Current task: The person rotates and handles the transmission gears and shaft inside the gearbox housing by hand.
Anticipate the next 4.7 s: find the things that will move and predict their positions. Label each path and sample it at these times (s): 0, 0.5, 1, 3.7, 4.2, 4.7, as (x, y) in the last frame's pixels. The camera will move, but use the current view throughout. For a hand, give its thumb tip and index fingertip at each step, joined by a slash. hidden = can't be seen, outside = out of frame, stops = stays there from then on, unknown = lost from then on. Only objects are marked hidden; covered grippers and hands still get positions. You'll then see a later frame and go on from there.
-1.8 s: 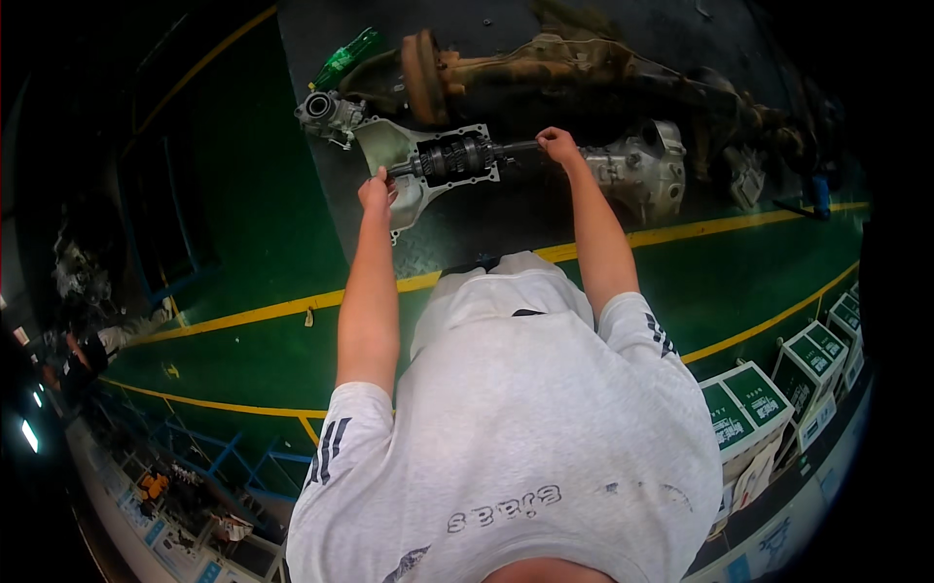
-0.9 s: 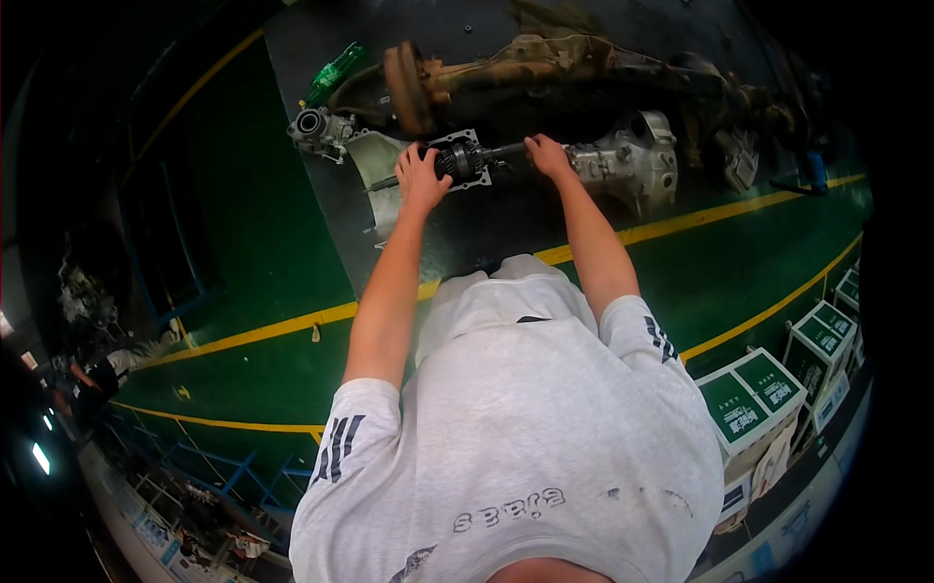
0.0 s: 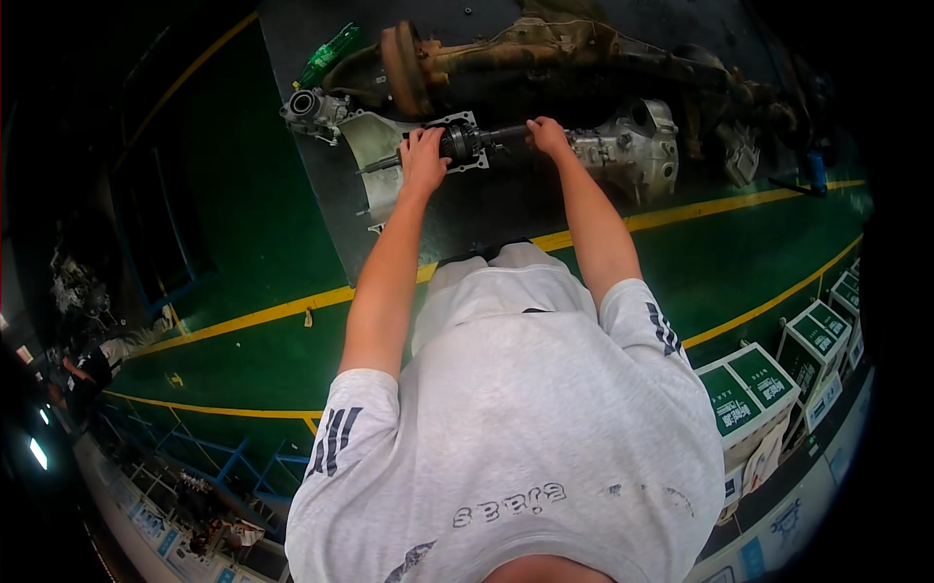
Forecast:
left hand: (448, 157)/(444, 125) (459, 160)/(451, 126) (540, 478)/(640, 431) unknown

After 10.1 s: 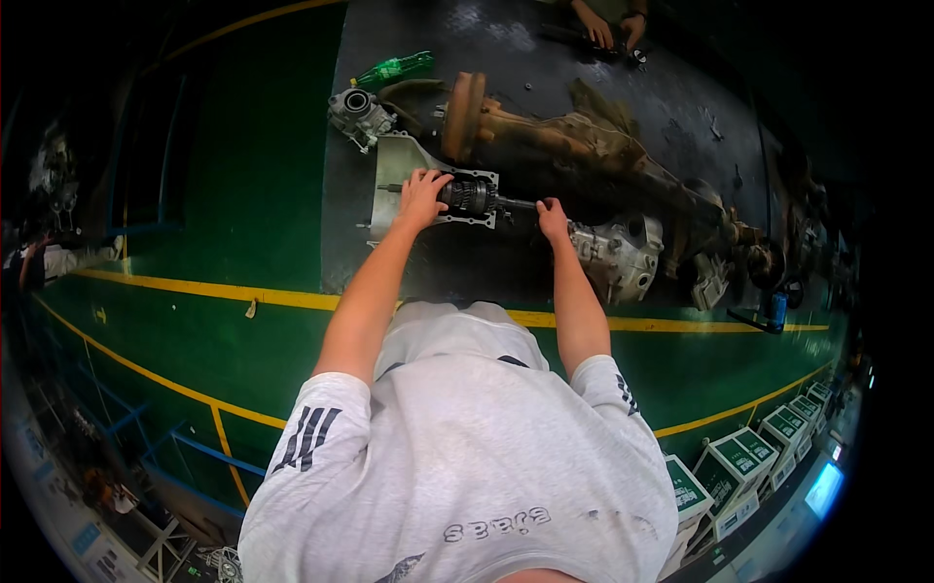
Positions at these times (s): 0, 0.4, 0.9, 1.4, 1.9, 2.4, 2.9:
dark steel transmission shaft with gears: (463, 195) (462, 195) (463, 195) (464, 194) (470, 192) (469, 190) (486, 194)
left hand: (445, 206)/(452, 174) (440, 204)/(451, 172) (440, 205)/(448, 172) (444, 204)/(452, 171) (454, 199)/(459, 174) (453, 193)/(455, 170) (470, 204)/(470, 178)
right hand: (537, 197)/(548, 195) (476, 209)/(484, 174) (478, 212)/(485, 176) (478, 212)/(482, 173) (475, 208)/(482, 171) (477, 208)/(480, 171) (488, 212)/(496, 177)

